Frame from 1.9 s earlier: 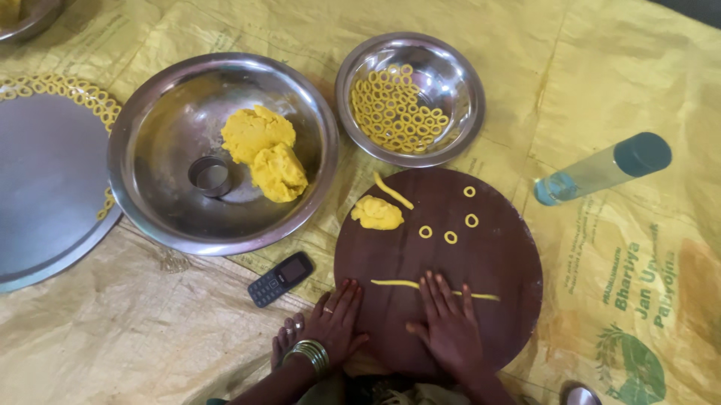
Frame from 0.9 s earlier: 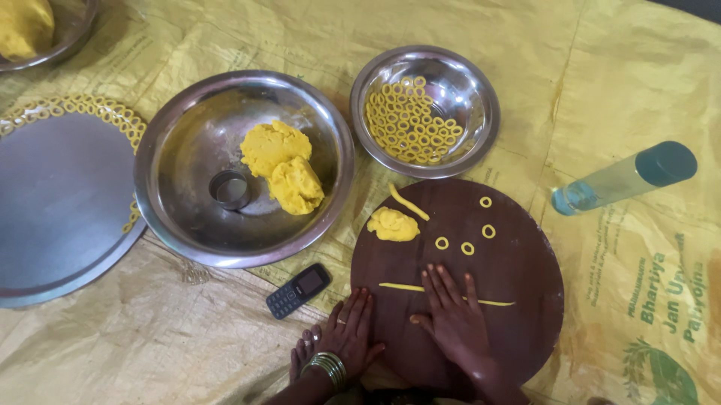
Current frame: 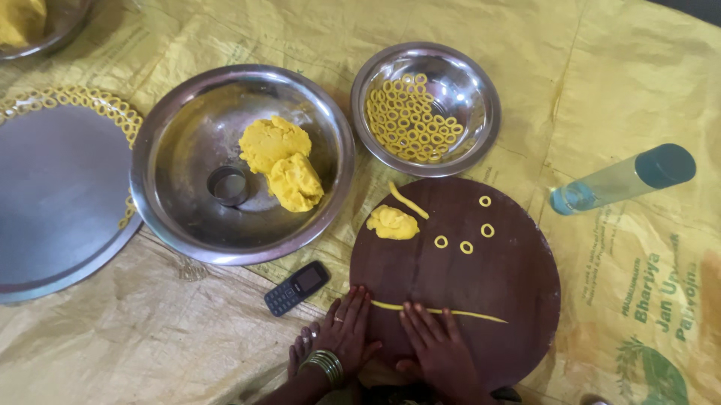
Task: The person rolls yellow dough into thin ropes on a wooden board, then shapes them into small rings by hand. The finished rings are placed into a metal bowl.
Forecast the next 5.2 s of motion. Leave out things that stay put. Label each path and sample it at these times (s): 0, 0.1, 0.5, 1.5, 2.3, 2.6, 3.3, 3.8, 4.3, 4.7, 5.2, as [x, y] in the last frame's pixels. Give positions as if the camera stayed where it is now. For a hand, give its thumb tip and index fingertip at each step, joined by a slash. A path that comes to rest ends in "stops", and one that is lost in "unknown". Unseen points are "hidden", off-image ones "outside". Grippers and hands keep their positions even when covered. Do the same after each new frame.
long yellow dough rope: [436, 311] [436, 310] [427, 301] [428, 290] [443, 299] [472, 310] [477, 298] [469, 296] [446, 312] [460, 321] [454, 316]
left hand: [381, 344]/[364, 293] [380, 342]/[364, 291] [375, 343]/[358, 291] [377, 346]/[355, 295] [391, 295]/[382, 288] [416, 304]/[407, 293] [374, 360]/[360, 309] [377, 360]/[365, 309] [379, 357]/[366, 306] stops
right hand: [394, 363]/[403, 311] [394, 363]/[404, 310] [383, 343]/[394, 294] [378, 314]/[392, 267] [498, 317]/[501, 312] [539, 328]/[540, 318] [407, 303]/[433, 263] [401, 312]/[417, 266] [431, 323]/[446, 280] [400, 360]/[415, 317] [399, 363]/[405, 311]

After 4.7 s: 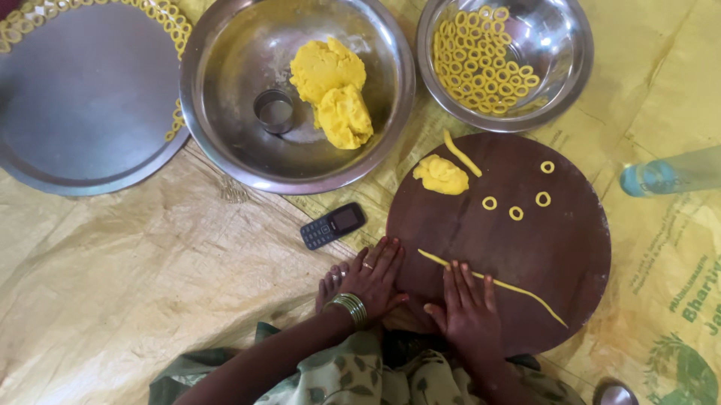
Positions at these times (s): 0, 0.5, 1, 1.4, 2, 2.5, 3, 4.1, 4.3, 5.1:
long yellow dough rope: [496, 281] [489, 274] [486, 261] [495, 263] [492, 250] [495, 253] [491, 249] [478, 253] [474, 263] [459, 252]
left hand: [408, 298]/[400, 248] [407, 297]/[398, 246] [405, 297]/[397, 246] [403, 294]/[396, 245] [395, 297]/[398, 244] [401, 296]/[401, 249] [390, 289]/[401, 248] [388, 287]/[391, 245] [388, 291]/[394, 246] [387, 295]/[391, 246]
right hand: [425, 304]/[449, 268] [422, 307]/[438, 260] [416, 295]/[429, 243] [419, 267]/[436, 220] [416, 277]/[424, 223] [421, 271]/[425, 220] [416, 268]/[421, 216] [408, 299]/[407, 242] [408, 296]/[409, 243] [454, 262]/[473, 212]

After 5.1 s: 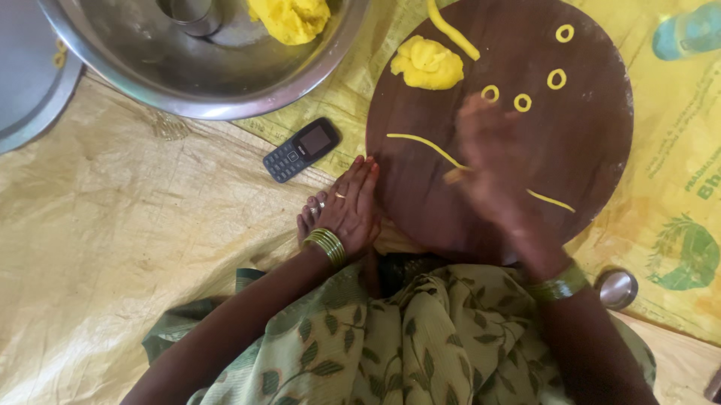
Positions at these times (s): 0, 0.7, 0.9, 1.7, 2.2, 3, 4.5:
long yellow dough rope: [455, 163] [521, 183] [548, 172] [526, 178] [511, 165] outside outside
yellow dough ring: hidden hidden hidden hidden [496, 181] [464, 194] [592, 170]
left hand: [373, 218]/[371, 164] [382, 213]/[375, 159] [384, 217]/[375, 162] [447, 177]/[447, 164] [437, 162]/[436, 153] [457, 188]/[463, 159] [438, 163]/[481, 113]
right hand: [449, 176]/[469, 108] [449, 244]/[464, 186] [452, 218]/[469, 163] [470, 182]/[470, 171] [487, 183]/[487, 168] [514, 211]/[490, 191] [623, 168]/[616, 162]

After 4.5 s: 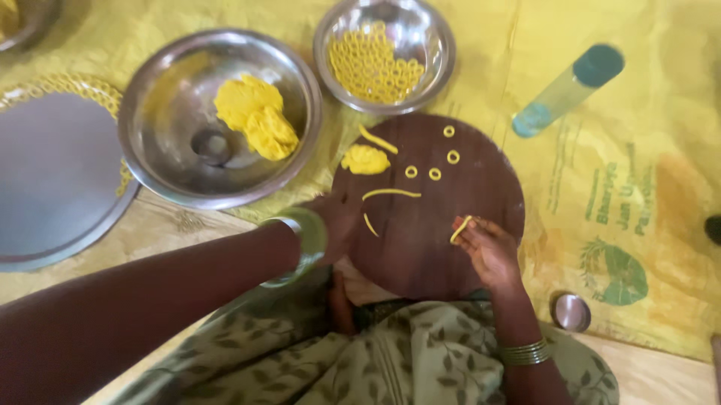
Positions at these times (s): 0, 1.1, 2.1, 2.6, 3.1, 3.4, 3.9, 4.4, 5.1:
yellow dough ring: [460, 230] [424, 233] [422, 237] [417, 232] [408, 230] [405, 212] [432, 227] [419, 243] [404, 246]
small yellow dough scrap: hidden hidden hidden hidden hidden [440, 236] [442, 230] [444, 232] [420, 239]
left hand: [347, 239]/[363, 207] [416, 214]/[426, 207] [419, 227]/[410, 183] [413, 227]/[406, 187] [408, 223]/[412, 197] [400, 203]/[397, 177] [425, 223]/[420, 198] [421, 233]/[415, 206] [398, 238]/[406, 223]
right hand: [474, 222]/[470, 221] [455, 235]/[449, 227] [431, 247]/[428, 236] [436, 242]/[442, 227] [429, 249]/[423, 231] [446, 238]/[441, 221] [426, 234]/[434, 219] [423, 240]/[434, 219] [409, 247]/[407, 234]

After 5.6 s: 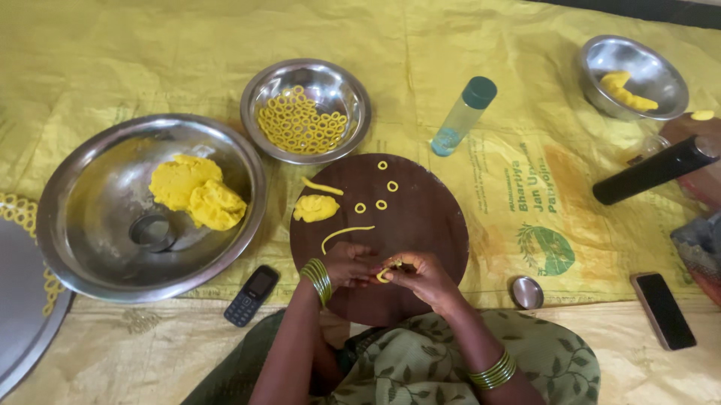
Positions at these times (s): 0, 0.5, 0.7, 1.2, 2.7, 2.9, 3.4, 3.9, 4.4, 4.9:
yellow dough ring: [384, 276] [385, 281] [380, 272] [381, 265] [375, 243] [377, 247] [378, 245] hidden hidden hidden
small yellow dough scrap: [400, 264] [398, 267] [399, 261] [400, 258] [401, 272] [399, 272] [400, 273] [408, 270] [414, 258] [428, 243]
left hand: [376, 270]/[372, 251] [384, 278]/[380, 266] [375, 267]/[377, 249] [376, 261]/[376, 240] [365, 246]/[360, 212] [366, 238]/[367, 213] [367, 238]/[364, 211] [360, 250]/[340, 227] [314, 270]/[303, 273] [353, 257]/[344, 260]
right hand: [387, 274]/[382, 269] [386, 279]/[382, 267] [393, 270]/[385, 260] [392, 264]/[386, 260] [400, 258]/[391, 258] [399, 259]/[391, 259] [398, 260]/[390, 259] [416, 255]/[402, 254] [418, 253]/[420, 239] [433, 237]/[433, 227]

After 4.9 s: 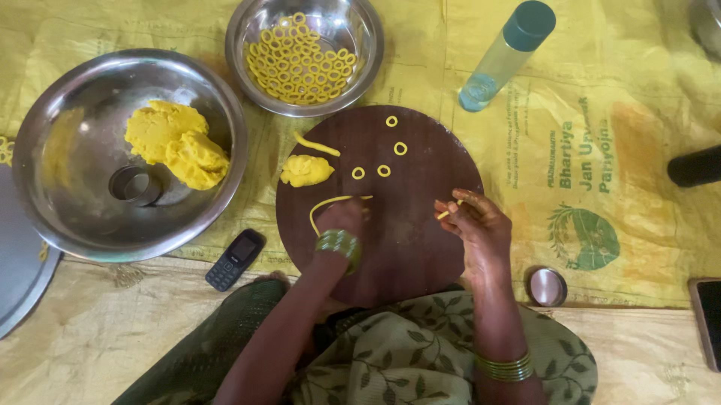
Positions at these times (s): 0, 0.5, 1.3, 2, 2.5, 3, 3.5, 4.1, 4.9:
long yellow dough rope: [323, 202] [323, 202] [323, 202] [323, 202] [323, 202] [323, 202] [323, 202] [334, 214] [436, 214]
small yellow dough scrap: [446, 211] [469, 202] [394, 224] hidden hidden hidden hidden hidden hidden
left hand: [364, 214]/[354, 216] [369, 176]/[363, 177] [355, 197]/[399, 197] [359, 187]/[330, 150] [339, 162]/[313, 131] [366, 198]/[361, 181] [332, 195]/[335, 184] [337, 208]/[329, 207] [412, 221]/[413, 233]
right hand: [452, 206]/[455, 194] [481, 195]/[479, 188] [447, 214]/[411, 197] [477, 203]/[443, 200] [446, 215]/[430, 204] [449, 214]/[434, 206] [448, 215]/[436, 210] [426, 228]/[416, 225] [452, 206]/[439, 186]

